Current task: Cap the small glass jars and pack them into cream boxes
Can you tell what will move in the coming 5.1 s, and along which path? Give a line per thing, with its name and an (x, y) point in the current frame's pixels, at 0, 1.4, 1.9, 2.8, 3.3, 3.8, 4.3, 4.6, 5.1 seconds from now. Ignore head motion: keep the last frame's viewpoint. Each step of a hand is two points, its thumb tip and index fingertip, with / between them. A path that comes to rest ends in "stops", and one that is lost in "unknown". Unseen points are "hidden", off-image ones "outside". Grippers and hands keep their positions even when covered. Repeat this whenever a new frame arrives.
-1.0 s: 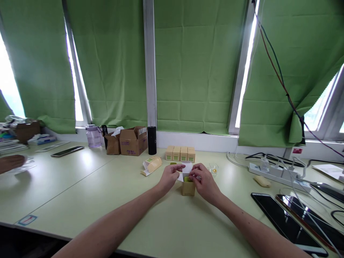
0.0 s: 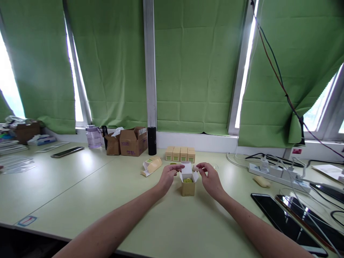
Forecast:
left hand: (177, 174)/(185, 168) (185, 176)/(185, 169) (185, 176)/(185, 169) (185, 176)/(185, 168) (185, 176)/(182, 166) (185, 175)/(183, 170) (187, 175)/(184, 174) (186, 175)/(184, 175) (181, 173)/(184, 172)
right hand: (200, 168)/(197, 168) (198, 173)/(195, 169) (197, 172)/(195, 168) (192, 175)/(194, 169) (192, 176)/(193, 168) (192, 176)/(193, 168) (192, 175)/(192, 169) (195, 174)/(192, 172) (194, 178)/(193, 176)

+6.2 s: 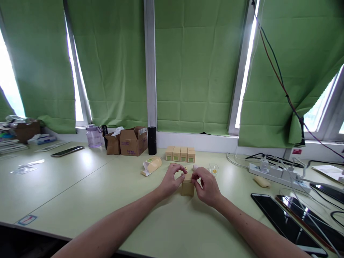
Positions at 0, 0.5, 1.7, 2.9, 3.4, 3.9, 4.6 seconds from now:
small cream cardboard box: (188, 186) (188, 186) (187, 185) (188, 181) (199, 158) (198, 158) hidden
left hand: (185, 176)/(187, 175) (184, 178)/(187, 174) (180, 172)/(182, 170) (177, 172)/(180, 171) (176, 171)/(179, 170) (178, 175)/(182, 174) (183, 181)/(188, 182)
right hand: (195, 182)/(194, 182) (196, 182)/(196, 185) (195, 185)/(190, 178) (190, 192)/(189, 171) (200, 162)/(200, 153) (199, 156)/(200, 152) unknown

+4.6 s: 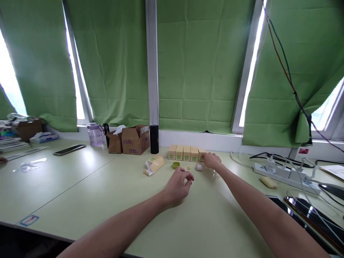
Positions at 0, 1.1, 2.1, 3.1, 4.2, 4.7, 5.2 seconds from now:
green square jar cap: (176, 166) (178, 164) (195, 170) (194, 171) (196, 175) (196, 178) (187, 167)
left hand: (189, 182)/(193, 183) (175, 168)/(175, 160) (190, 175)/(195, 167) (194, 173)/(193, 172) (188, 168)/(192, 183) (191, 182)/(201, 171) (186, 174)/(184, 163)

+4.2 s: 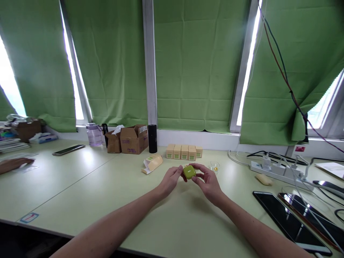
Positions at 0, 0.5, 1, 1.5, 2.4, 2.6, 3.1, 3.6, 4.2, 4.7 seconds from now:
green square jar cap: (189, 172) (190, 174) (181, 165) (181, 164) (182, 164) (183, 166) (187, 169) (188, 171) (190, 174) (191, 175)
small yellow cord loop: (187, 166) (187, 166) (187, 166) hidden hidden (188, 179) (194, 172) (197, 173) (194, 173) (194, 174)
left hand: (183, 166)/(187, 180) (186, 179)/(195, 169) (182, 172)/(180, 161) (180, 172)/(178, 160) (181, 171)/(179, 160) (183, 173)/(182, 161) (186, 177)/(185, 165) (187, 178)/(186, 167) (189, 181)/(189, 168) (192, 182)/(191, 170)
right hand: (191, 176)/(190, 166) (190, 175)/(190, 168) (196, 174)/(192, 172) (189, 175)/(186, 170) (196, 185)/(188, 184) (191, 178)/(190, 178) (194, 174)/(194, 170) (197, 171)/(198, 168) (198, 174)/(194, 173) (198, 176)/(193, 175)

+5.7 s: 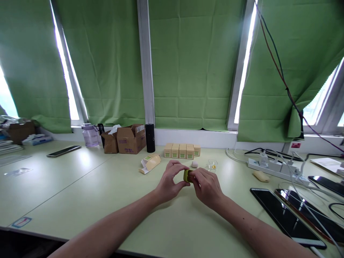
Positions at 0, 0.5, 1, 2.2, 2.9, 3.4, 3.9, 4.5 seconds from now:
left hand: (190, 183)/(189, 171) (190, 183)/(190, 171) (187, 178)/(187, 167) (184, 174)/(183, 178) (183, 173)/(183, 177) (183, 172)/(182, 178) (179, 169)/(179, 175) (185, 179)/(187, 165)
right hand: (195, 176)/(191, 180) (194, 177)/(190, 180) (194, 179)/(188, 166) stops

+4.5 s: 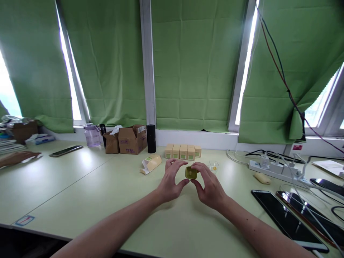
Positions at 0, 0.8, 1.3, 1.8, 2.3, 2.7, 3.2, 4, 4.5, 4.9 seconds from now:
green square jar cap: (191, 173) (189, 172) (189, 171) (189, 171) (193, 168) (193, 171) (187, 172) (181, 166) stops
small yellow cord loop: hidden hidden hidden hidden (189, 173) (188, 172) (184, 173) (175, 166) (176, 167) hidden
left hand: (187, 179)/(189, 166) (185, 177)/(188, 168) (185, 177)/(188, 168) (186, 177)/(188, 168) (183, 176)/(189, 165) (183, 178)/(191, 168) (185, 177)/(189, 167) (182, 171)/(180, 161) (184, 172)/(180, 161) (184, 174)/(180, 163)
right hand: (196, 179)/(190, 169) (194, 178)/(186, 177) (194, 178)/(187, 173) (194, 177)/(186, 176) (194, 169)/(194, 167) (197, 167)/(193, 172) (198, 164)/(195, 171) (198, 168)/(194, 167) (198, 161)/(195, 164) (198, 168)/(198, 163)

